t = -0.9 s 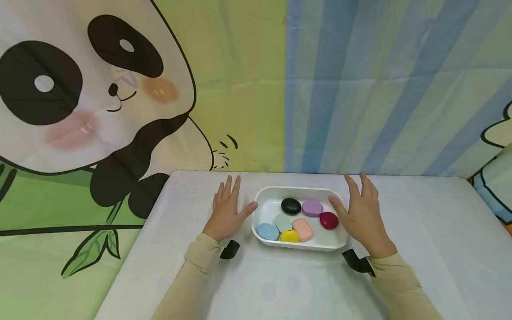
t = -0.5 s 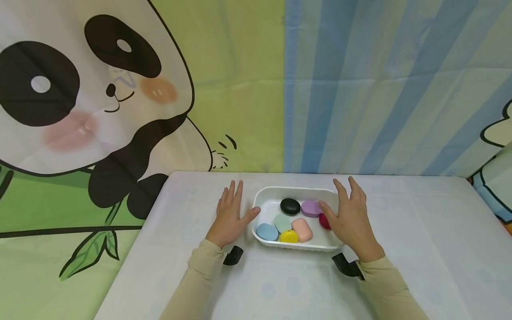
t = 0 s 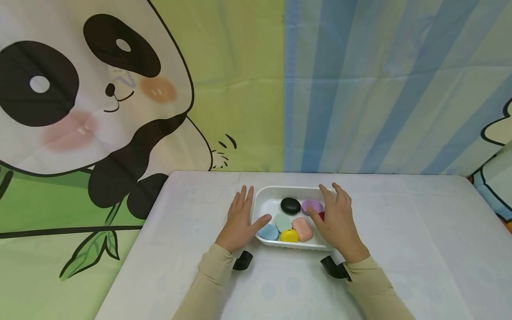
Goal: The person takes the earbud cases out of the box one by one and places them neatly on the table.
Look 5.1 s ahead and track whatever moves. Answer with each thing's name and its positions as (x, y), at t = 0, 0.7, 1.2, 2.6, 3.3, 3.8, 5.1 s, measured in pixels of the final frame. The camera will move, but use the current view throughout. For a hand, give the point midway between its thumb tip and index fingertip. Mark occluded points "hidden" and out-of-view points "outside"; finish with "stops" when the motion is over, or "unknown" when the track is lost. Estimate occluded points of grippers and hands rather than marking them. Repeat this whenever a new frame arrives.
purple earbud case: (311, 206) (311, 206) (309, 206) (311, 203) (324, 199) (337, 196) (359, 201)
right hand: (314, 199) (306, 204) (306, 205) (309, 203) (321, 198) (334, 195) (357, 198)

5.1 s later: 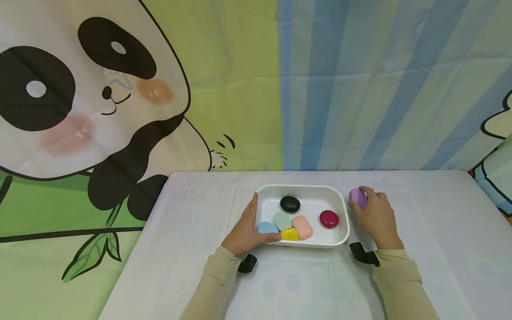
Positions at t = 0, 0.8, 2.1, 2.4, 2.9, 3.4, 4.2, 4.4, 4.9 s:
right hand: (356, 196) (354, 199) (346, 191) (330, 198) (314, 209) (302, 218) (295, 227) stops

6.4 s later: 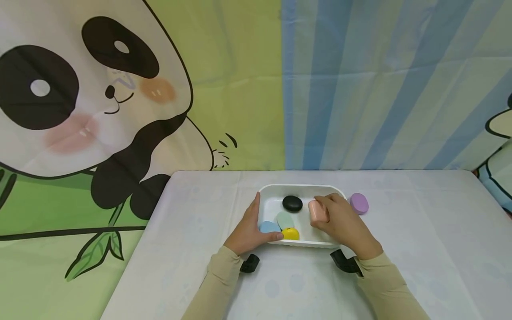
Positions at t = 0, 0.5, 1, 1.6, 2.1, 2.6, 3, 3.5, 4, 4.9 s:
pink earbud case: (318, 212) (332, 206) (346, 201) (361, 197) (371, 196) (377, 198) (377, 200) stops
right hand: (314, 211) (328, 205) (341, 200) (358, 196) (369, 195) (376, 196) (377, 198) (374, 201) (373, 199) (337, 195)

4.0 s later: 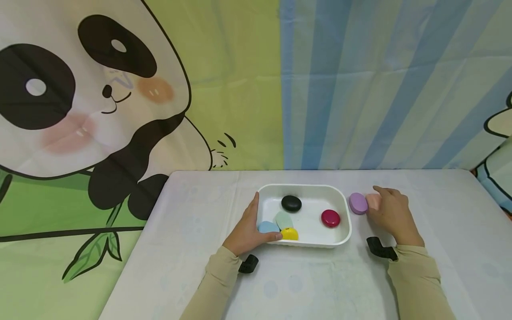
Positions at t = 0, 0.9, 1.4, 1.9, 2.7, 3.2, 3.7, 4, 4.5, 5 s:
mint green earbud case: (284, 220) (284, 220) (284, 220) (284, 220) (280, 222) (281, 221) (288, 217) (296, 213) (311, 206) (329, 203)
right hand: (372, 199) (336, 194) (305, 203) (286, 211) (276, 224) (278, 222) (286, 217) (293, 213) (309, 207) (327, 204)

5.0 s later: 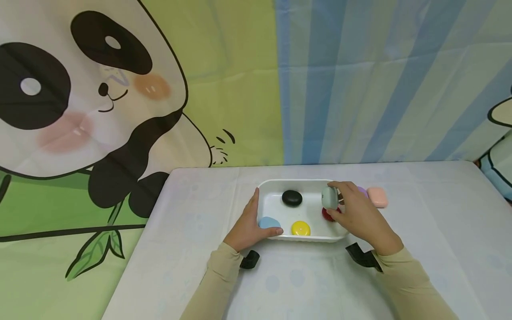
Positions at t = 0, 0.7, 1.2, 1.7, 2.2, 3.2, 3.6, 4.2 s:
mint green earbud case: (330, 198) (354, 195) (372, 194) (386, 192) (394, 193) (392, 196) stops
right hand: (328, 199) (354, 197) (370, 195) (383, 194) (390, 193) (392, 196) (390, 192) (365, 186)

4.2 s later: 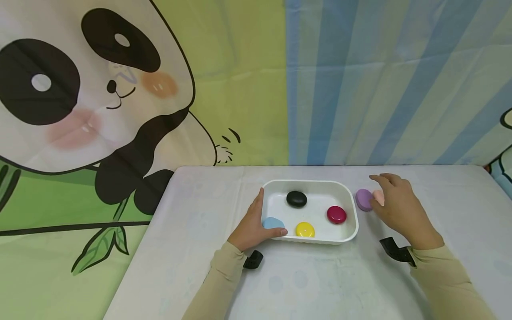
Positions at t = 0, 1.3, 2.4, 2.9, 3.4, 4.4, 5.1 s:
black earbud case: (296, 199) (296, 199) (295, 200) (295, 204) (295, 206) (304, 204) (324, 204)
right hand: (371, 188) (308, 200) (290, 207) (292, 208) (293, 209) (301, 205) (319, 203)

